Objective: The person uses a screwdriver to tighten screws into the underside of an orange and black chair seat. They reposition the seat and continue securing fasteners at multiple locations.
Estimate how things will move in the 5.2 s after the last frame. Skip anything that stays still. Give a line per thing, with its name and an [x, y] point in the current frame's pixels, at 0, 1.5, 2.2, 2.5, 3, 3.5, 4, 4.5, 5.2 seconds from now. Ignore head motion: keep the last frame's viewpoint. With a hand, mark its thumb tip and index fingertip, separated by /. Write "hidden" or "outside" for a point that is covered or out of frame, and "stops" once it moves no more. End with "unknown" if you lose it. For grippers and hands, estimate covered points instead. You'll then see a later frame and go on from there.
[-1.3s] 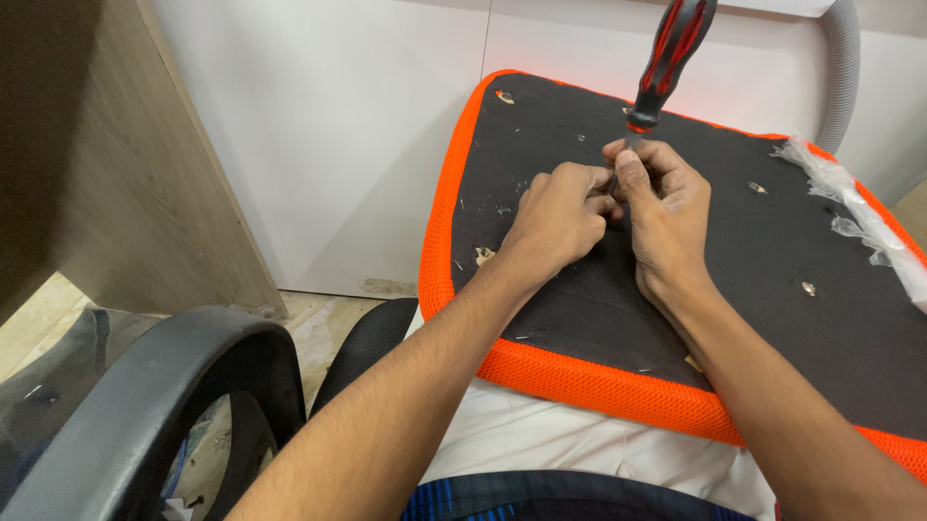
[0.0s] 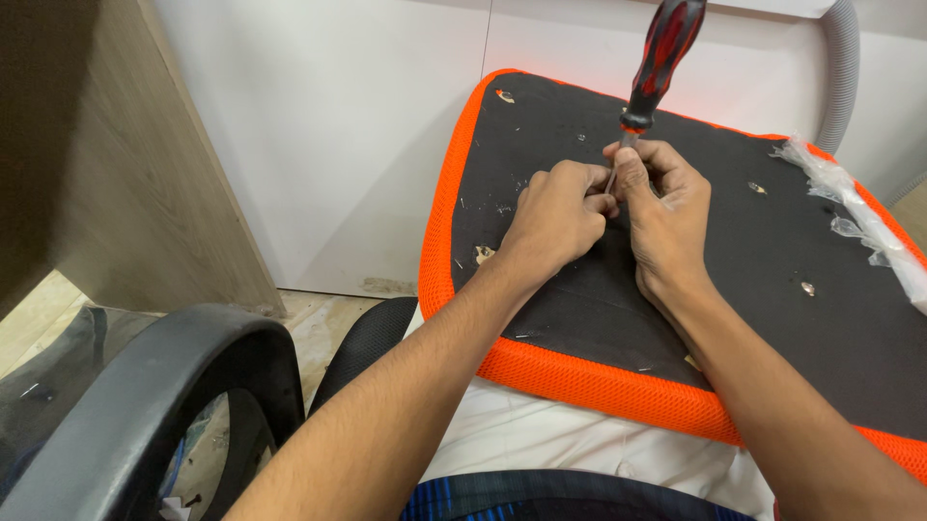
red and black screwdriver: [647, 90] [663, 89] [659, 92] [658, 91] [652, 91] [674, 91] [666, 91] [652, 95] [651, 93]
right hand: [620, 153]/[611, 162] [618, 157]/[614, 163] [678, 99]/[635, 85] [650, 90]/[634, 81] [658, 86]/[639, 62] [642, 92]/[648, 97] [645, 91]/[636, 89] [655, 105]/[635, 84] [657, 93]/[639, 73]

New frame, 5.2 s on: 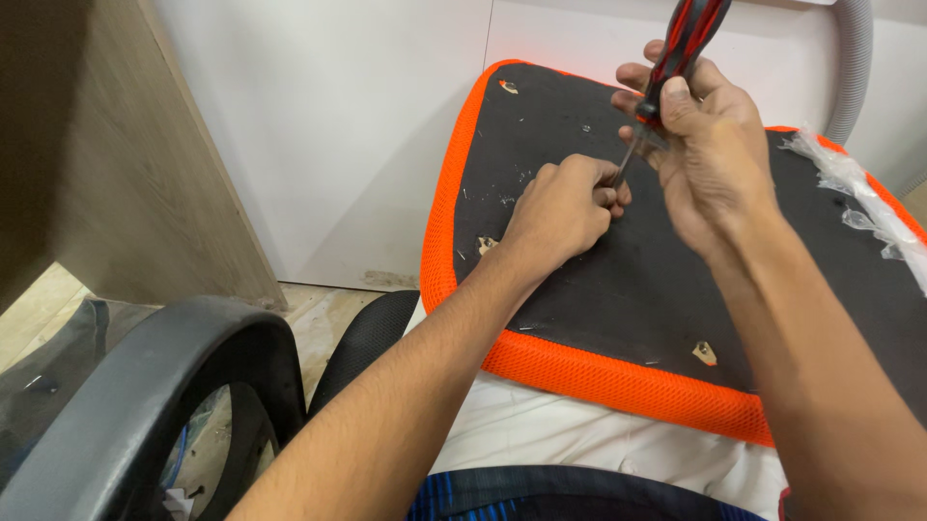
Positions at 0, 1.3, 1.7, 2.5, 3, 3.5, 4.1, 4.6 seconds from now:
red and black screwdriver: [662, 78] [663, 75] [674, 76] [919, 196] [926, 238] [923, 219] outside [901, 139]
orange and black chair seat: [688, 243] [688, 243] [688, 243] [681, 242] [664, 242] [648, 246] stops
left hand: [605, 196]/[622, 202] [618, 193]/[621, 206] [618, 198]/[620, 210] [545, 190]/[498, 147] [503, 175]/[463, 175] [449, 160]/[402, 148] [798, 199]/[782, 187] [765, 259]/[769, 241]
right hand: [668, 77]/[649, 57] [655, 76]/[633, 67] [652, 76]/[645, 80] [890, 195]/[891, 203] [907, 241]/[889, 264] [910, 223]/[895, 245] outside [887, 148]/[885, 134]

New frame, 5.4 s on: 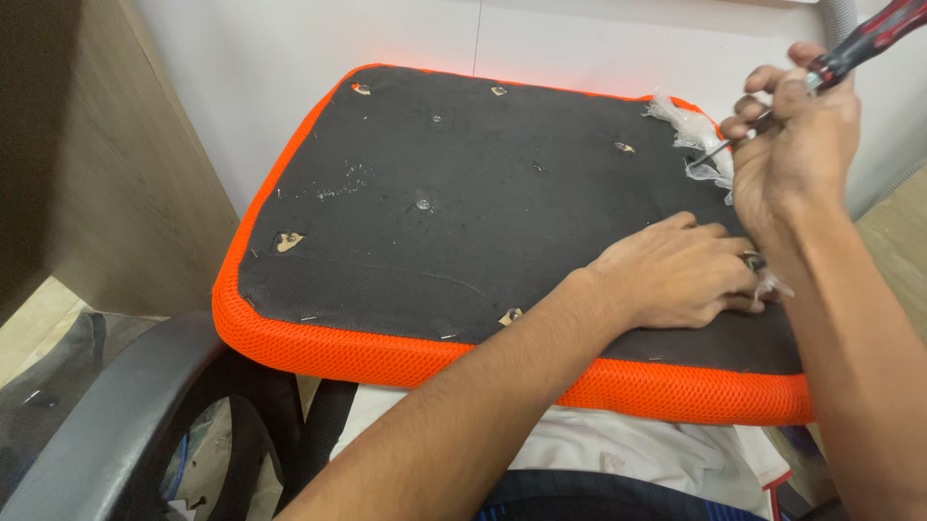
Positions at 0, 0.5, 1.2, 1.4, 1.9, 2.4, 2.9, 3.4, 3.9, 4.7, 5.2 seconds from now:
red and black screwdriver: [823, 72] [777, 113] [738, 116] [736, 118] [755, 113] [762, 109] [734, 111] [728, 110] stops
left hand: [749, 308]/[741, 298] [630, 194]/[629, 204] [647, 226]/[652, 227] [650, 225]/[653, 223] [675, 224]/[669, 218] [678, 219]/[681, 211] [682, 221]/[670, 216] [679, 228]/[670, 224] [682, 233]/[658, 219] [677, 228]/[660, 224] [678, 229]/[653, 223]
right hand: [795, 75]/[797, 60] [749, 127]/[746, 123] [700, 147]/[708, 134] [694, 151]/[702, 135] [722, 122]/[729, 104] [827, 89]/[746, 113] [742, 121]/[712, 131] [750, 123]/[707, 130] [735, 121]/[705, 127] [740, 125]/[696, 128] [714, 132]/[715, 130]

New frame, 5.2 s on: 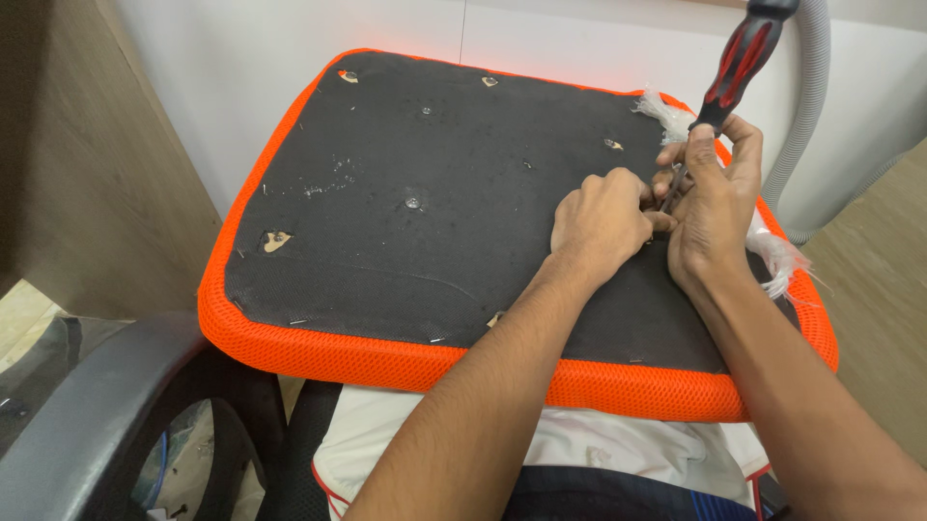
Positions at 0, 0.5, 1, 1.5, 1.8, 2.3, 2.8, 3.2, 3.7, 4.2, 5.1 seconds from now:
red and black screwdriver: [717, 106] [718, 110] [726, 109] [741, 113] [725, 112] [724, 112] [715, 110] [722, 112] [729, 109] [715, 106] [728, 105]
right hand: [708, 126]/[709, 124] [724, 125]/[691, 123] [730, 123]/[708, 133] [732, 122]/[711, 127] [717, 132]/[714, 130] [740, 122]/[697, 126] [722, 132]/[706, 117] [727, 134]/[717, 119] [721, 131]/[714, 124] [713, 129]/[701, 113] [730, 127]/[693, 123]

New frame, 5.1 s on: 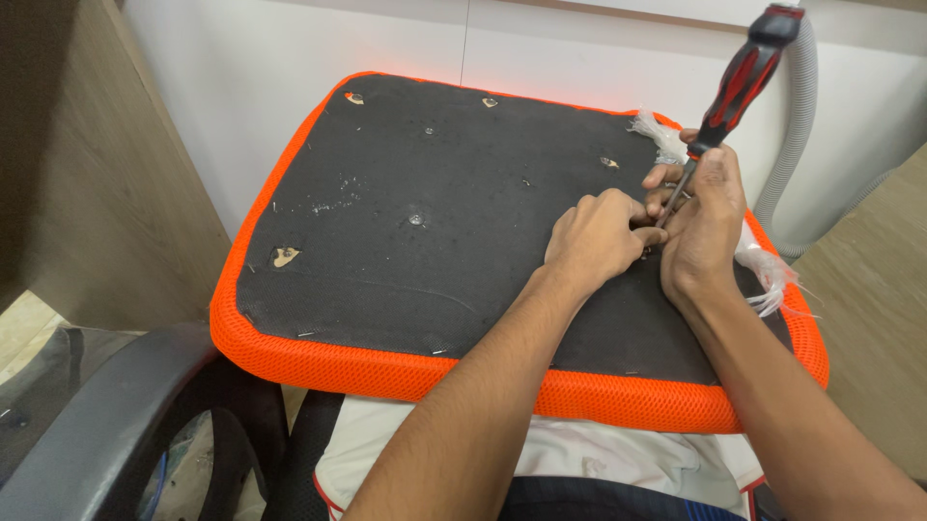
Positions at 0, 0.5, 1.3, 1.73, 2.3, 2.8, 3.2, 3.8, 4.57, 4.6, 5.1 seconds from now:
right hand: [719, 146]/[685, 141] [707, 142]/[709, 135] [706, 146]/[700, 142] [713, 144]/[699, 141] [711, 148]/[689, 137] [705, 148]/[700, 138] [705, 150]/[701, 141] [713, 135]/[680, 142] [709, 138]/[691, 138] [711, 134]/[686, 138] [717, 144]/[684, 141]

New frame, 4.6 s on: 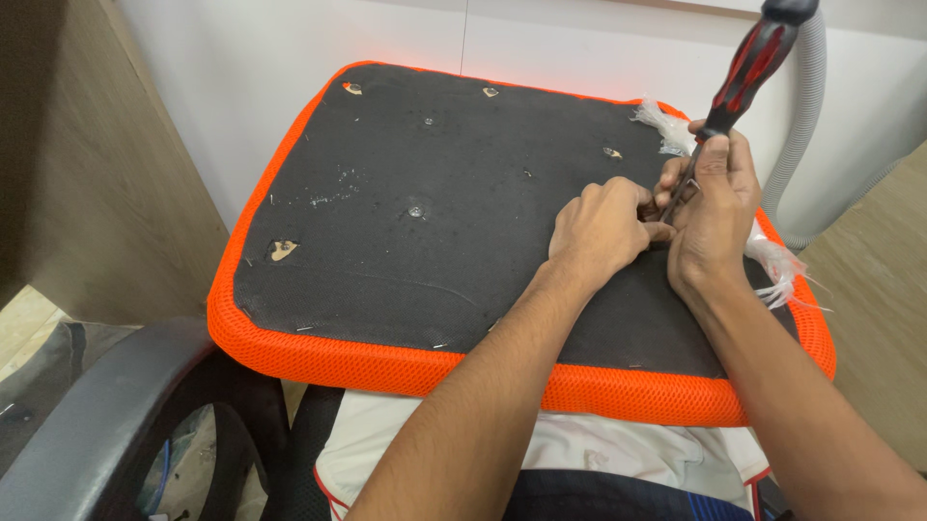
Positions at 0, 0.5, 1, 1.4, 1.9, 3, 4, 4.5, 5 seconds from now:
red and black screwdriver: [724, 113] [721, 115] [724, 114] [722, 113] [744, 116] [719, 112] [743, 116] [760, 123] [728, 112]
right hand: [718, 124]/[693, 128] [724, 134]/[690, 131] [716, 135]/[704, 125] [726, 134]/[696, 125] [726, 135]/[721, 131] [720, 133]/[703, 123] [721, 139]/[729, 123] [750, 136]/[740, 128] [731, 131]/[713, 124]

